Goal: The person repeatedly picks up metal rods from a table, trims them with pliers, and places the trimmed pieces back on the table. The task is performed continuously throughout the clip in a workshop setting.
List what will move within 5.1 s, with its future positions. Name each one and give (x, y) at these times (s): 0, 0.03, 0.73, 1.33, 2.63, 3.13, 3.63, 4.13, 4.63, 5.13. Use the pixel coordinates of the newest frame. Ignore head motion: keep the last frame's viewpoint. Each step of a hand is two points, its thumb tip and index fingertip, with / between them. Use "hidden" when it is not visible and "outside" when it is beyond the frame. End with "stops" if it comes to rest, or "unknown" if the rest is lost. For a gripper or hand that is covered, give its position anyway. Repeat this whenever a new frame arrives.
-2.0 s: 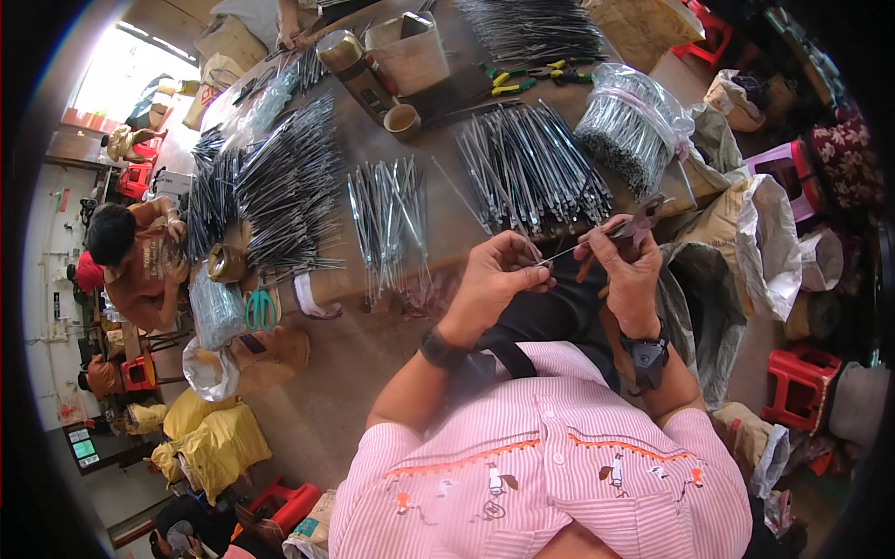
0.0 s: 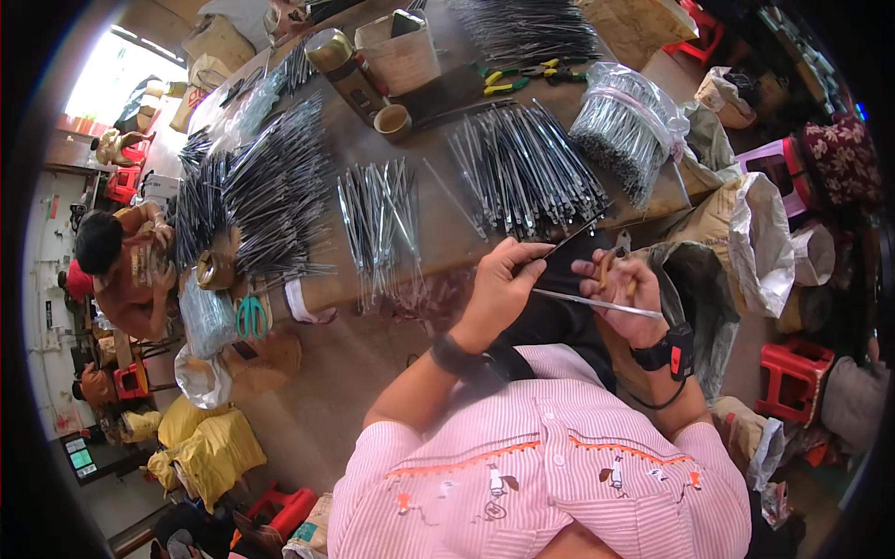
pliers with orange-brown handles: (615, 259) (616, 256) (579, 265) (571, 262) (573, 249) (596, 243) (680, 231) (652, 211) (670, 201) (671, 193)
flat metal rod: (594, 303) (595, 305) (597, 304) (559, 238) hidden hidden hidden hidden hidden hidden
thin metal wire rod: (566, 240) (566, 241) (564, 238) (548, 234) hidden hidden hidden hidden hidden hidden
flat metal rod: (453, 197) (453, 197) (453, 197) (453, 197) (444, 184) (458, 223) (468, 249) (495, 220) (487, 205) (496, 209)
left hand: (541, 264)/(548, 249) (540, 264)/(548, 247) (537, 264)/(546, 249) (518, 284)/(512, 251) (466, 210)/(447, 202) (467, 231)/(460, 212) (453, 242)/(466, 235) (469, 248)/(480, 232) (462, 252)/(473, 236) (475, 258)/(485, 246)
right hand: (620, 262)/(597, 256) (618, 268)/(594, 260) (594, 294)/(578, 254) (583, 284)/(576, 267) (577, 281)/(562, 256) (597, 275)/(583, 252) (681, 237)/(673, 223) (640, 215)/(644, 225) (674, 183)/(666, 182) (675, 183)/(667, 180)

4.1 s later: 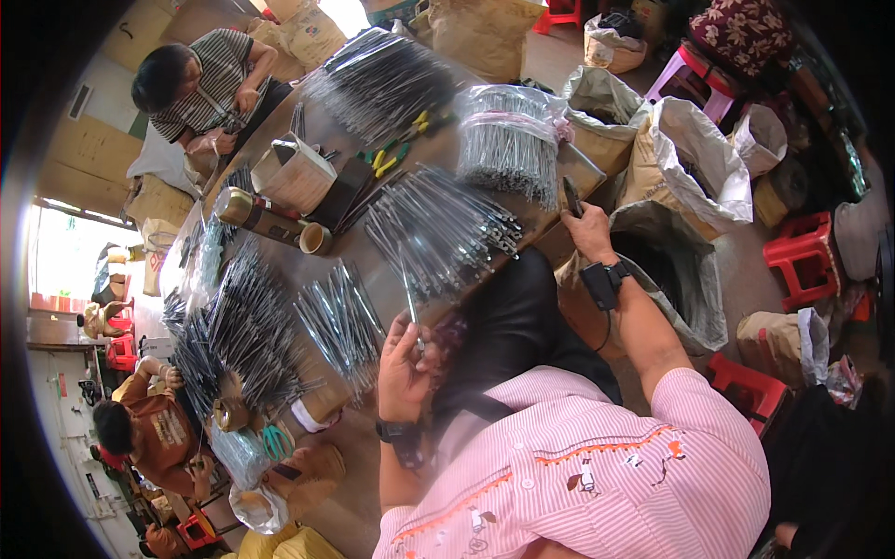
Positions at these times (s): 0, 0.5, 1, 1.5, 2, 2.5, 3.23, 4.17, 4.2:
pliers with orange-brown handles: (573, 200) (584, 182) (578, 176) (542, 223) (525, 241) (527, 225) (511, 251) (518, 288) (517, 288)
flat metal rod: (410, 296) (399, 287) (409, 286) (432, 294) (444, 296) (444, 307) (467, 334) (527, 336) (526, 337)
thin metal wire rod: hidden hidden (567, 170) (529, 240) (489, 280) (486, 281) (496, 286) (490, 274) (489, 275)
left hand: (410, 324)/(416, 305) (406, 330)/(412, 311) (420, 329)/(426, 315) (453, 331)/(450, 319) (472, 314)/(463, 303) (477, 323)/(470, 309) (480, 313)/(481, 310) (471, 315)/(472, 297) (471, 315)/(471, 298)
right hand: (564, 211)/(573, 217) (579, 164)/(571, 167) (576, 164)/(567, 166) (531, 233)/(527, 224) (494, 270)/(496, 261) (498, 247)/(496, 232) (492, 278)/(490, 263) (540, 323)/(508, 289) (540, 321)/(508, 284)

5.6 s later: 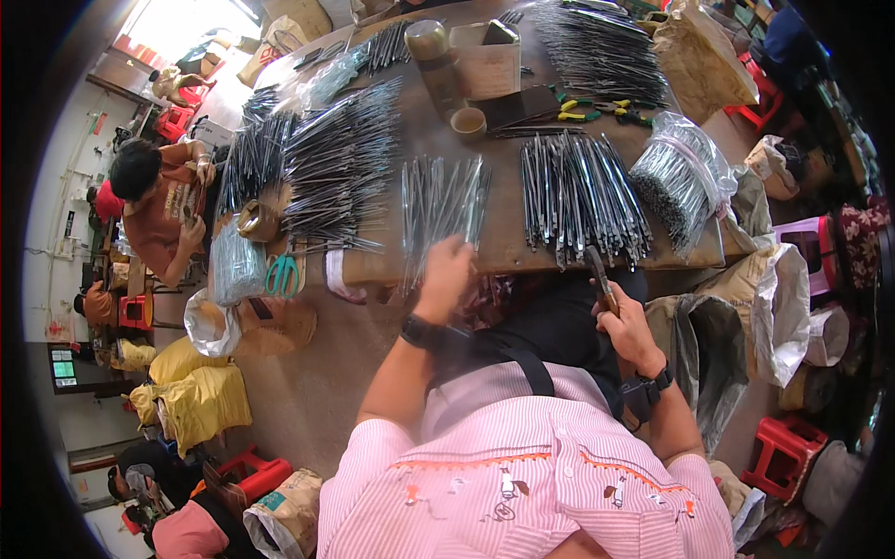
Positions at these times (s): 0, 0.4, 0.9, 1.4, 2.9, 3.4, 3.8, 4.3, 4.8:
pliers with orange-brown handles: (601, 277) (611, 278) (623, 286) (669, 298) (704, 247) (708, 246) (699, 272) (668, 252) (645, 264)
flat metal rod: hidden hidden hidden (506, 207) (527, 232) (535, 239) (545, 244) (576, 257) (560, 259)
thin metal wire rod: hidden hidden hidden hidden hidden (691, 251) (691, 260) (614, 272) (604, 272)
left hand: (471, 245)/(473, 240) (484, 241)/(479, 228) (519, 219)/(498, 211) (501, 232)/(490, 219) (518, 273)/(516, 262) (524, 281)/(521, 270) (535, 281)/(534, 270) (572, 293)/(573, 276) (567, 291)/(565, 278)
right hand: (604, 313)/(595, 284) (610, 316)/(598, 289) (618, 320)/(608, 296) (662, 313)/(656, 299) (709, 233)/(703, 232) (697, 234)/(696, 235) (695, 255)/(691, 256) (639, 257)/(643, 248) (614, 267)/(618, 262)

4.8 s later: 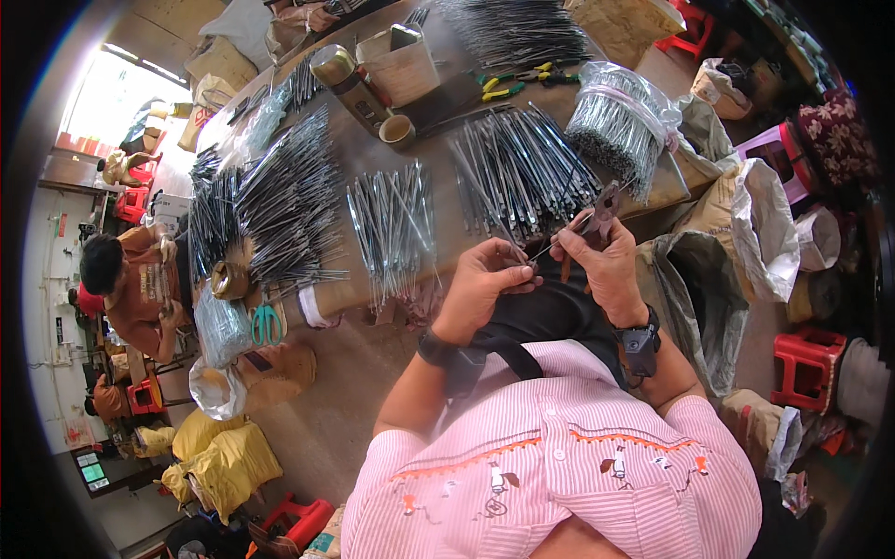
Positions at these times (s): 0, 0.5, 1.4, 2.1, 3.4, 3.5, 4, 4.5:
pliers with orange-brown handles: (598, 219) (589, 222) (592, 215) (598, 241) (541, 245) (530, 240) (562, 238) (583, 242)
flat metal rod: (512, 238) (516, 239) (527, 279) (580, 288) (503, 227) (437, 235) hidden hidden
thin metal wire rod: (559, 239) (558, 237) (562, 252) (556, 229) (498, 227) (440, 236) hidden hidden
left hand: (527, 268)/(523, 256) (528, 263)/(525, 252) (522, 242)/(544, 266) (535, 260)/(540, 246) (487, 260)/(484, 246) (452, 249)/(455, 244) (436, 246)/(423, 231) (468, 219)/(456, 213)
right hand: (566, 232)/(570, 225) (560, 234)/(564, 224) (564, 233)/(567, 220) (601, 264)/(575, 250) (556, 266)/(544, 242) (547, 266)/(533, 241) (569, 268)/(548, 244) (583, 264)/(565, 243)

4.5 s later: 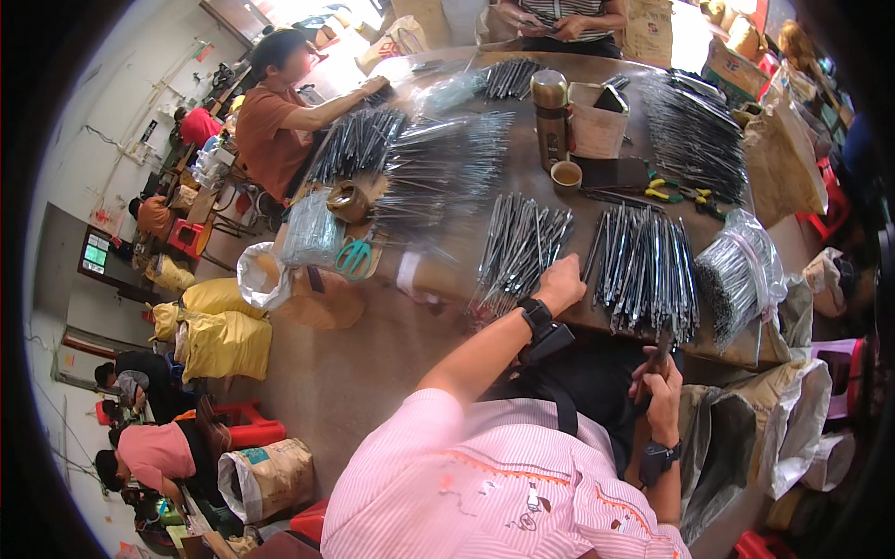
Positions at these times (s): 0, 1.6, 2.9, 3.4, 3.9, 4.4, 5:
pliers with orange-brown handles: (660, 356) (740, 360) (750, 336) (747, 350) (697, 354) (669, 351) (668, 334)
flat metal rod: (589, 252) (607, 288) (610, 296) (626, 304) (630, 328) (621, 329) (613, 325)
thin metal wire rod: hidden hidden hidden (731, 351) (673, 358) (645, 348) (626, 352)
left hand: (580, 283)/(572, 272) (579, 321)/(585, 311) (575, 332)/(582, 323) (586, 345)/(596, 336) (608, 367)/(613, 355) (621, 359)/(620, 347) (603, 374)/(613, 361)
right hand: (650, 374)/(646, 349) (722, 360)/(727, 359) (751, 337)/(748, 336) (739, 339)/(738, 338) (681, 354)/(687, 343) (641, 348)/(651, 341) (647, 335)/(650, 326)

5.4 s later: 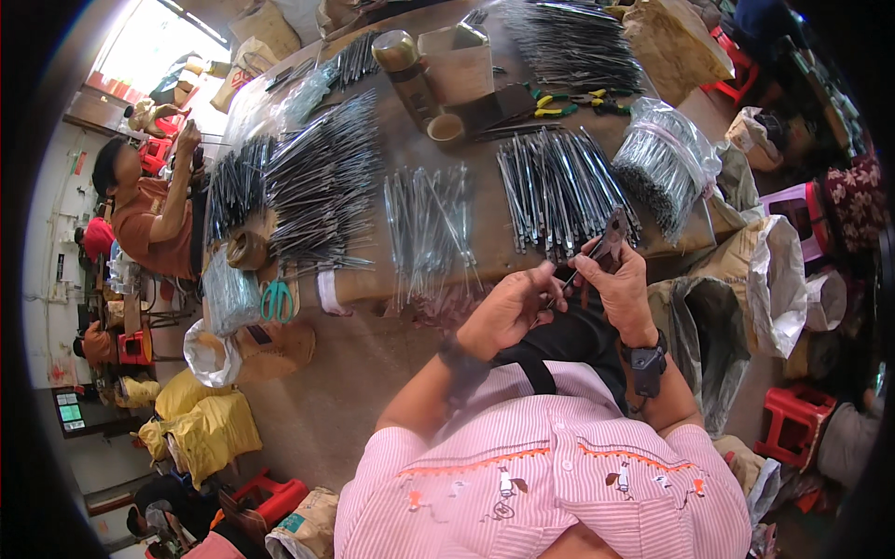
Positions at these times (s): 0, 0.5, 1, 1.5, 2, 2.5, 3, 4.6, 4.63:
pliers with orange-brown handles: (607, 245) (629, 283) (602, 286) (592, 286) (571, 274) (605, 270) (626, 272) (694, 214) (695, 218)
flat metal rod: (548, 291) (583, 282) (614, 325) (608, 312) (503, 252) hidden hidden hidden hidden
thin metal wire rod: (575, 273) (577, 251) (585, 261) (582, 258) (507, 245) hidden hidden hidden hidden
flat metal rod: hidden hidden hidden hidden hidden hidden (494, 199) (508, 232) (505, 231)
left hand: (552, 273)/(557, 283) (556, 276)/(557, 267) (558, 283)/(569, 269) (558, 286)/(565, 271) (495, 269)/(494, 259) (456, 250)/(447, 235) (493, 229)/(481, 221) (502, 274)/(508, 256) (497, 276)/(502, 258)
right hand: (581, 259)/(583, 251) (632, 282)/(611, 273) (610, 323)/(595, 272) (606, 310)/(599, 295) (585, 300)/(574, 273) (608, 299)/(593, 271) (623, 308)/(609, 279) (695, 233)/(697, 222) (695, 239)/(698, 227)

